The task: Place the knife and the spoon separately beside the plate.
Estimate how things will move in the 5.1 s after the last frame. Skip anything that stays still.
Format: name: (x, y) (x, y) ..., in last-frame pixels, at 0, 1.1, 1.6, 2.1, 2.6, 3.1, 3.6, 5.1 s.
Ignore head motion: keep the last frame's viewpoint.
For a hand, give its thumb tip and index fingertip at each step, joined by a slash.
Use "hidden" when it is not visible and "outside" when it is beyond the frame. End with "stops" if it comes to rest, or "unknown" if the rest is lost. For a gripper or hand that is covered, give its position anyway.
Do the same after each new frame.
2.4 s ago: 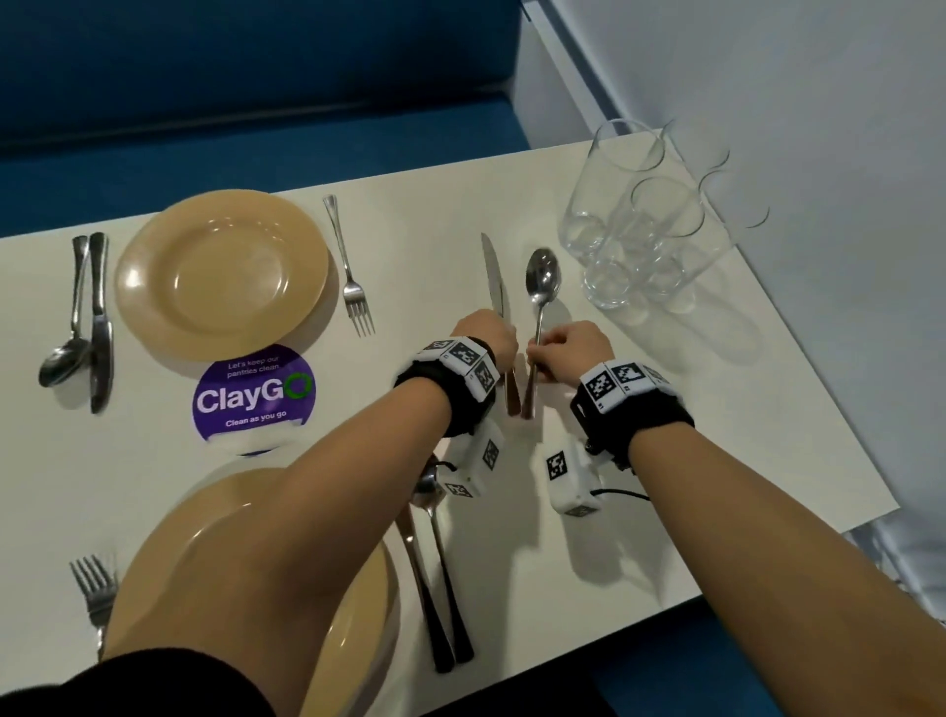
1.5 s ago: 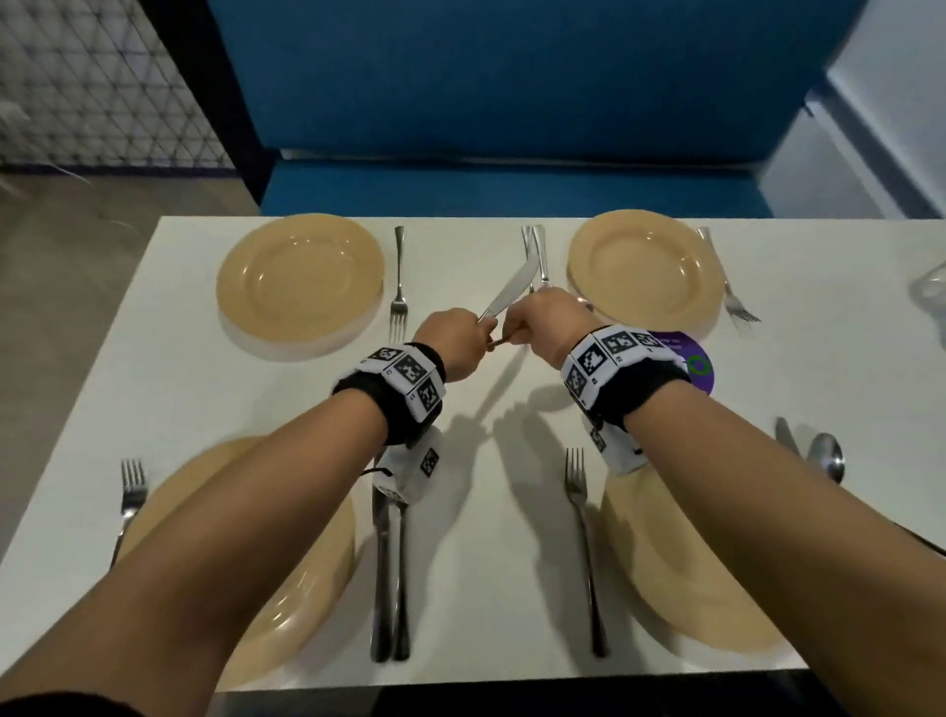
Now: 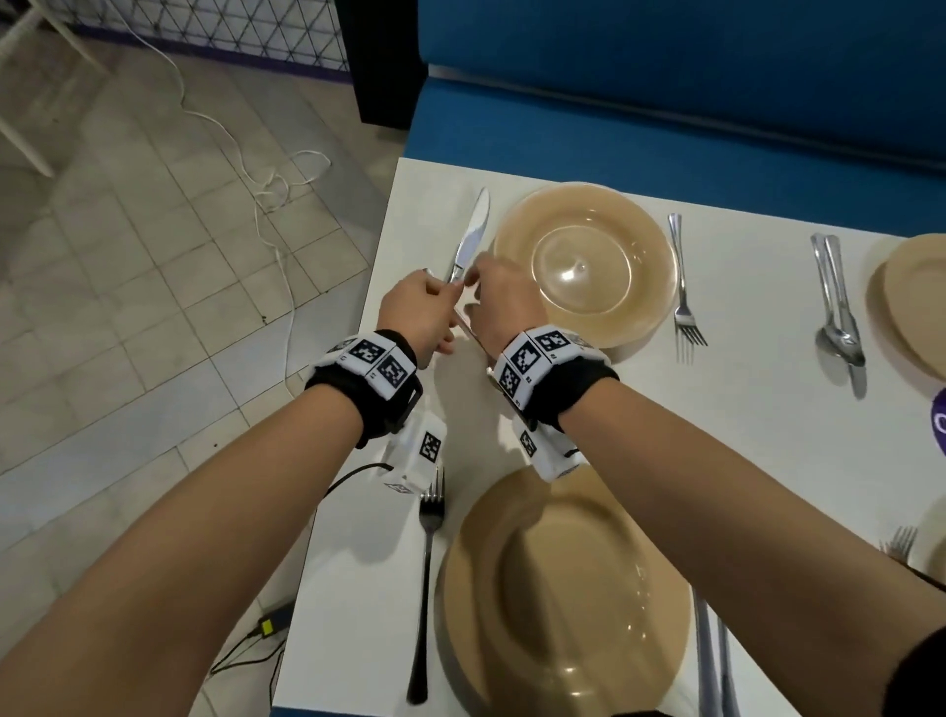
silver table knife: (458, 272) (468, 298) (455, 293) (459, 262) (465, 259) (464, 255) (462, 252) hidden
silver spoon: (466, 327) (434, 296) (437, 284) (445, 254) (448, 250) (449, 246) (448, 244) hidden
left hand: (459, 276)/(456, 299) (446, 279)/(425, 255) (440, 285)/(436, 254) (441, 244)/(449, 227) (448, 245)/(452, 226) (448, 243)/(452, 225) (447, 240)/(452, 222) outside
right hand: (477, 300)/(470, 281) (458, 275)/(465, 277) (459, 262)/(457, 263) (473, 222)/(472, 221) (469, 228)/(470, 225) (470, 226)/(471, 224) (467, 225)/(469, 224) outside

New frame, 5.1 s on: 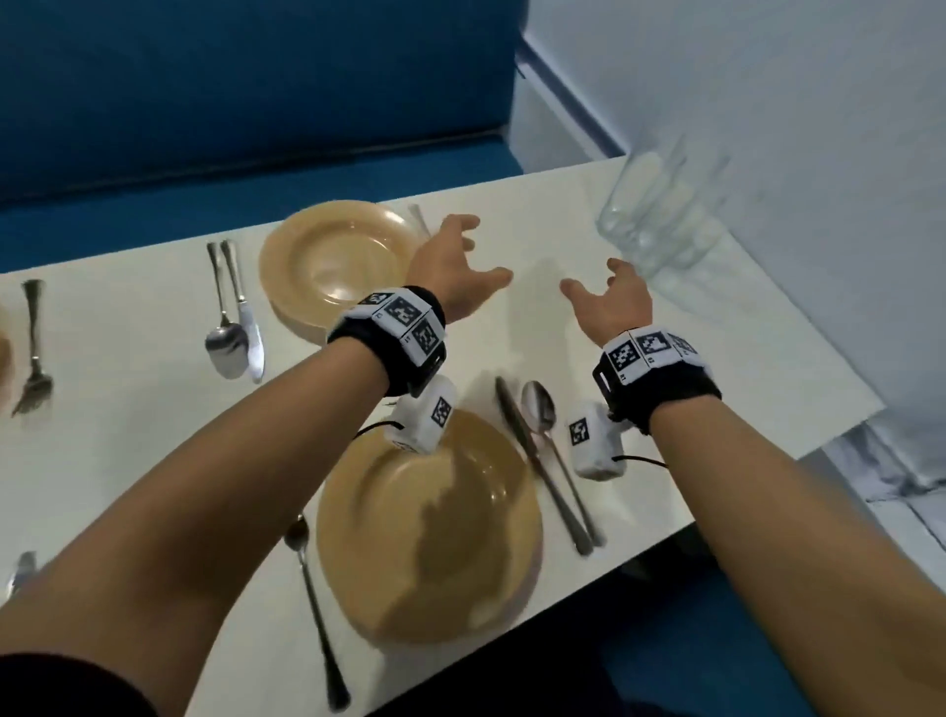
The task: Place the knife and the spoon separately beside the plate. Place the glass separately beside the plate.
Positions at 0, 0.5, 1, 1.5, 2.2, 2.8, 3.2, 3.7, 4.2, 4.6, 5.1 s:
clear drinking glass: (653, 225) (693, 212) (676, 221) (401, 276) outside outside outside outside outside outside outside
clear drinking glass: (692, 225) (732, 215) (729, 217) (481, 257) outside outside outside outside outside outside outside
left hand: (504, 267)/(470, 225) (690, 240)/(641, 204) (688, 244)/(644, 217) (450, 292)/(391, 254) outside outside outside outside outside outside outside
right hand: (559, 278)/(604, 261) (702, 230)/(742, 208) (689, 239)/(723, 207) (453, 281)/(499, 224) outside outside outside outside outside stops

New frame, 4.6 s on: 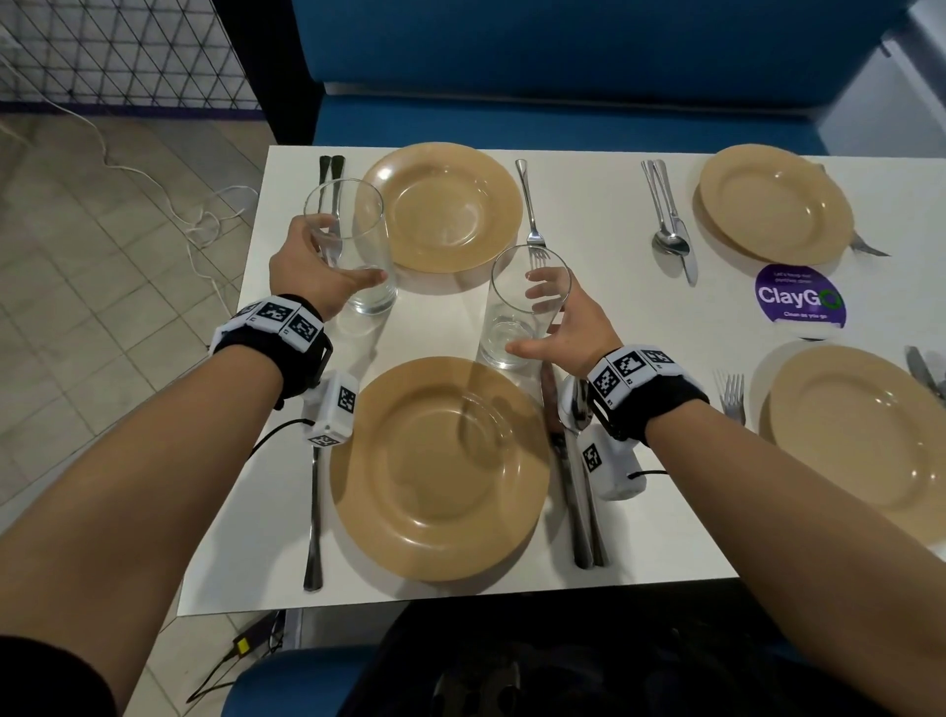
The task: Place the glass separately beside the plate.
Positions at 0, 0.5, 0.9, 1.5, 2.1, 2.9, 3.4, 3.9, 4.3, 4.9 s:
clear drinking glass: (356, 247) (354, 247) (356, 247) (486, 247) hidden hidden hidden hidden hidden hidden
clear drinking glass: (519, 306) (518, 304) (517, 303) (499, 322) stops
clear drinking glass: outside outside outside outside outside outside (871, 197) (739, 251) (738, 246) (732, 243)
clear drinking glass: outside outside outside outside outside outside outside (915, 281) (915, 301) (909, 302)
left hand: (386, 267)/(333, 224) (384, 265)/(329, 222) (386, 272)/(317, 229) (692, 247)/(664, 262) outside outside outside/(921, 173) (817, 265)/(768, 223) (809, 270)/(757, 226) (799, 262)/(751, 220)
right hand: (505, 345)/(527, 280) (506, 341)/(527, 277) (506, 343)/(528, 276) (705, 288)/(727, 226) outside outside outside (910, 292)/outside (916, 319)/outside (919, 323)/outside

